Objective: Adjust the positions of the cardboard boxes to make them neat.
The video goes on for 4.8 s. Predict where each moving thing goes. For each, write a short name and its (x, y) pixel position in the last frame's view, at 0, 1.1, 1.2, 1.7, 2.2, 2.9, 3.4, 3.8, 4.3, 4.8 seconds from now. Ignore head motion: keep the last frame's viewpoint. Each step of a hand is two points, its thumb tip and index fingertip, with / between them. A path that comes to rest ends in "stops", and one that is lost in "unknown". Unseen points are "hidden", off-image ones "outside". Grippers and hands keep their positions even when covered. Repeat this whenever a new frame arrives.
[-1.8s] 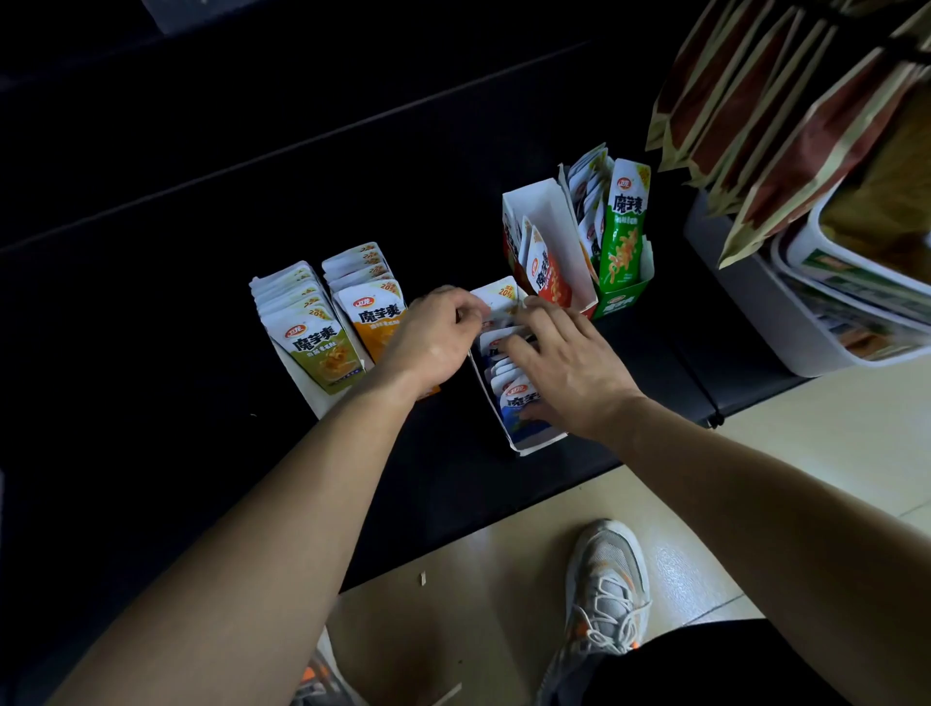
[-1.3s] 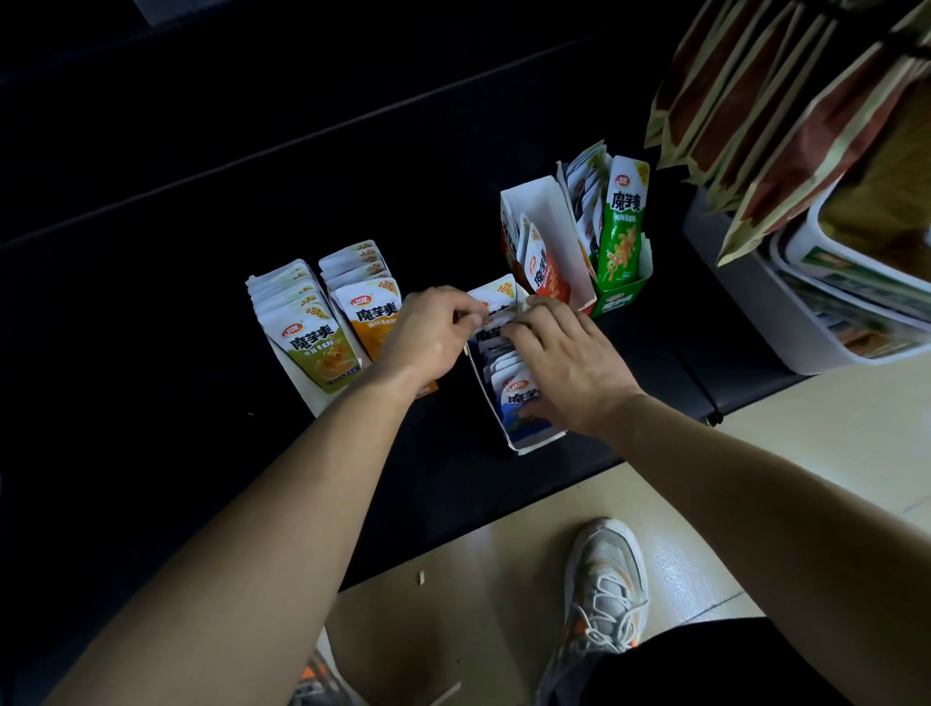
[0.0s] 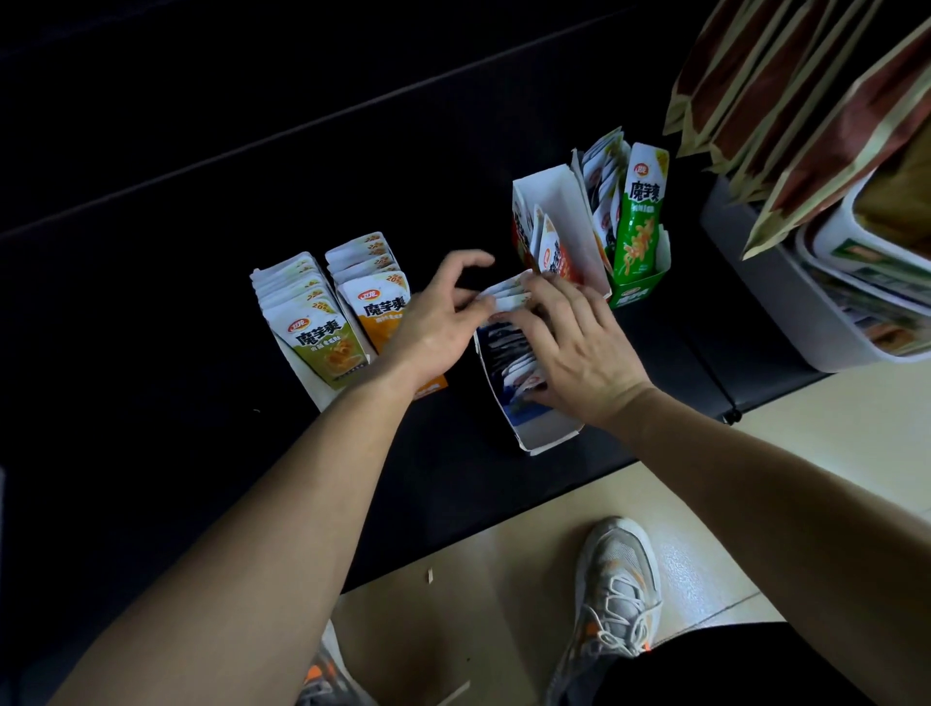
blue cardboard box of snack packets: (524, 367) (531, 366) (530, 367) (527, 365) (480, 312) (444, 292) (444, 284) stops
red cardboard box of snack packets: (560, 236) (560, 236) (560, 236) (560, 236) (560, 236) (559, 237) (570, 287) (574, 322) (574, 325) (566, 317)
left hand: (495, 294)/(499, 267) (518, 366)/(489, 289) (517, 371)/(486, 292) (523, 380)/(478, 292) (457, 321)/(416, 268) (440, 330)/(433, 304) (565, 295)/(522, 248) (545, 313)/(523, 263) (560, 347)/(528, 294) (549, 335)/(525, 287)
right hand: (528, 397)/(518, 301) (527, 400)/(532, 270) (526, 399)/(538, 270) (539, 381)/(560, 351) (491, 321)/(507, 295) (518, 305)/(521, 279) (588, 378)/(565, 356) (593, 346)/(578, 338) (587, 332)/(570, 301) (580, 281)/(562, 258)

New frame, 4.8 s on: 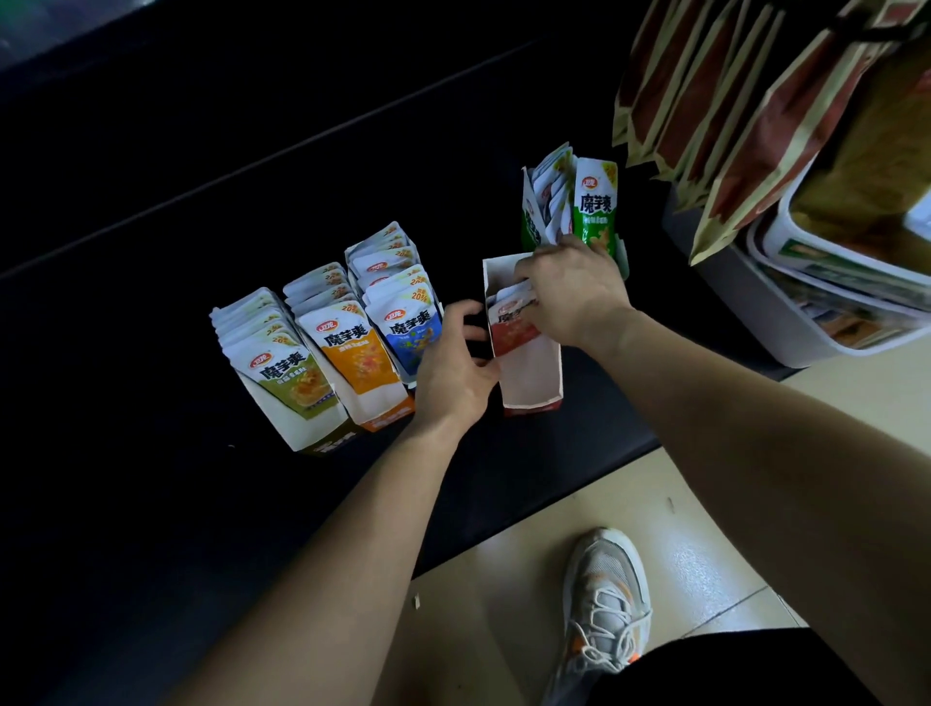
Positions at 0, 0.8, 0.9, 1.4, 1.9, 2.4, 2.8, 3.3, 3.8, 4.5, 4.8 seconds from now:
red cardboard box of snack packets: (522, 335) (527, 336) (526, 337) (523, 331) (525, 327) (495, 311) (462, 295) (458, 286) stops
green cardboard box of snack packets: (575, 221) (575, 221) (575, 221) (575, 221) (575, 221) (575, 221) (575, 221) (591, 264) (595, 316) stops
left hand: (510, 352)/(483, 307) (511, 358)/(493, 322) (512, 357)/(496, 323) (514, 356)/(499, 328) (515, 356)/(501, 330) (486, 346)/(473, 321) (433, 341)/(433, 324) (524, 330)/(518, 310) (569, 352)/(552, 311) (567, 306)/(563, 300) (559, 301)/(560, 293)
right hand: (536, 296)/(518, 275) (540, 304)/(519, 250) (546, 296)/(522, 249) (516, 284)/(518, 232) (523, 277)/(537, 230) (522, 328)/(516, 293) (489, 293)/(483, 264) (580, 348)/(581, 326) (590, 333)/(628, 234) (601, 340)/(599, 274) (589, 346)/(581, 248)

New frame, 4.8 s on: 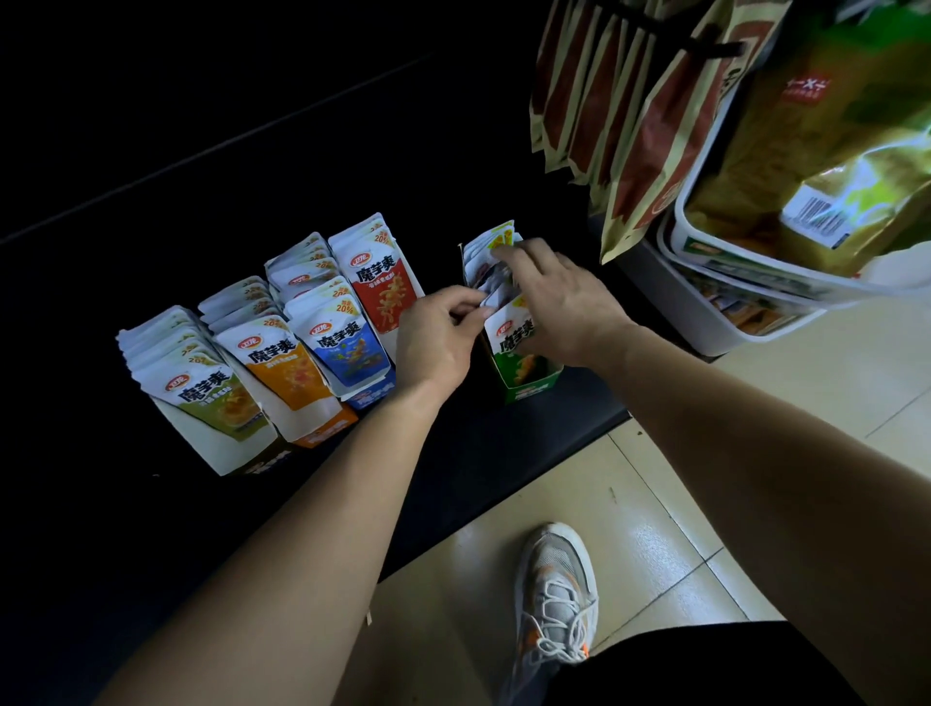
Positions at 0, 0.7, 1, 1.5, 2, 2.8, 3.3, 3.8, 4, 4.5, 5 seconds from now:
green cardboard box of snack packets: (511, 316) (516, 316) (520, 315) (513, 311) (504, 305) (524, 307) (531, 302) (547, 301) (548, 303) (538, 304) (519, 315)
left hand: (485, 305)/(485, 297) (505, 315)/(483, 289) (496, 318)/(478, 301) (502, 322)/(494, 309) (512, 326)/(480, 287) (504, 370)/(490, 311) (521, 333)/(489, 290) (522, 323)/(477, 247) (510, 325)/(497, 274) (516, 349)/(489, 285) (512, 348)/(489, 289)
right hand: (518, 347)/(503, 252) (518, 332)/(521, 235) (526, 323)/(515, 254) (511, 343)/(503, 270) (524, 347)/(494, 289) (529, 324)/(529, 292) (517, 332)/(513, 257) (547, 337)/(577, 273) (546, 335)/(558, 301) (532, 345)/(521, 224) (527, 358)/(487, 255)

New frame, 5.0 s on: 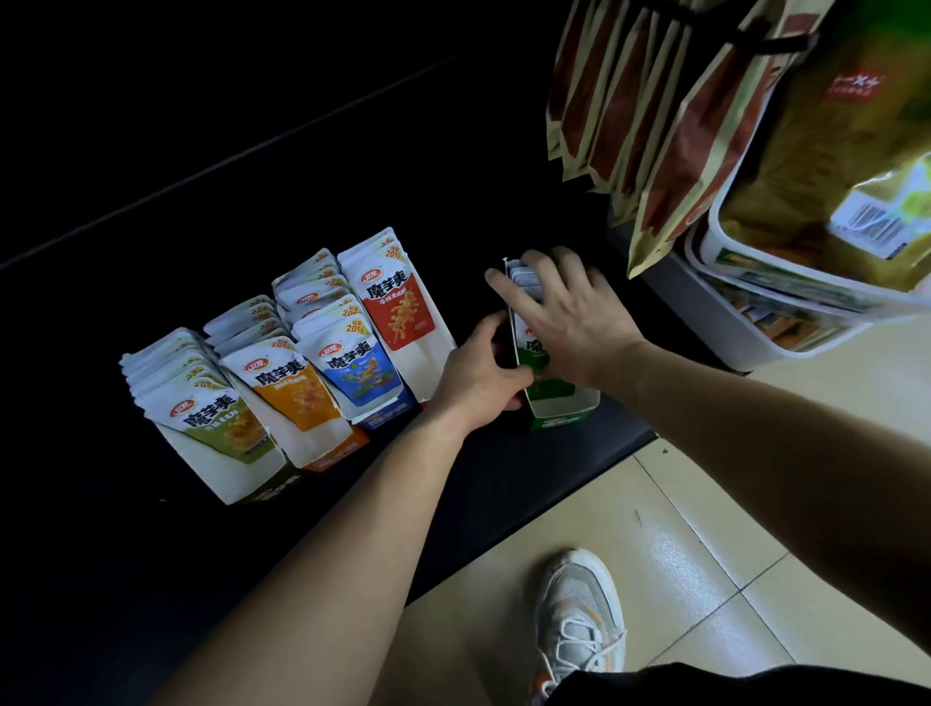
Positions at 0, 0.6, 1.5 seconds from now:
right hand: (546, 376)/(504, 269) (542, 363)/(528, 251) (536, 349)/(575, 241)

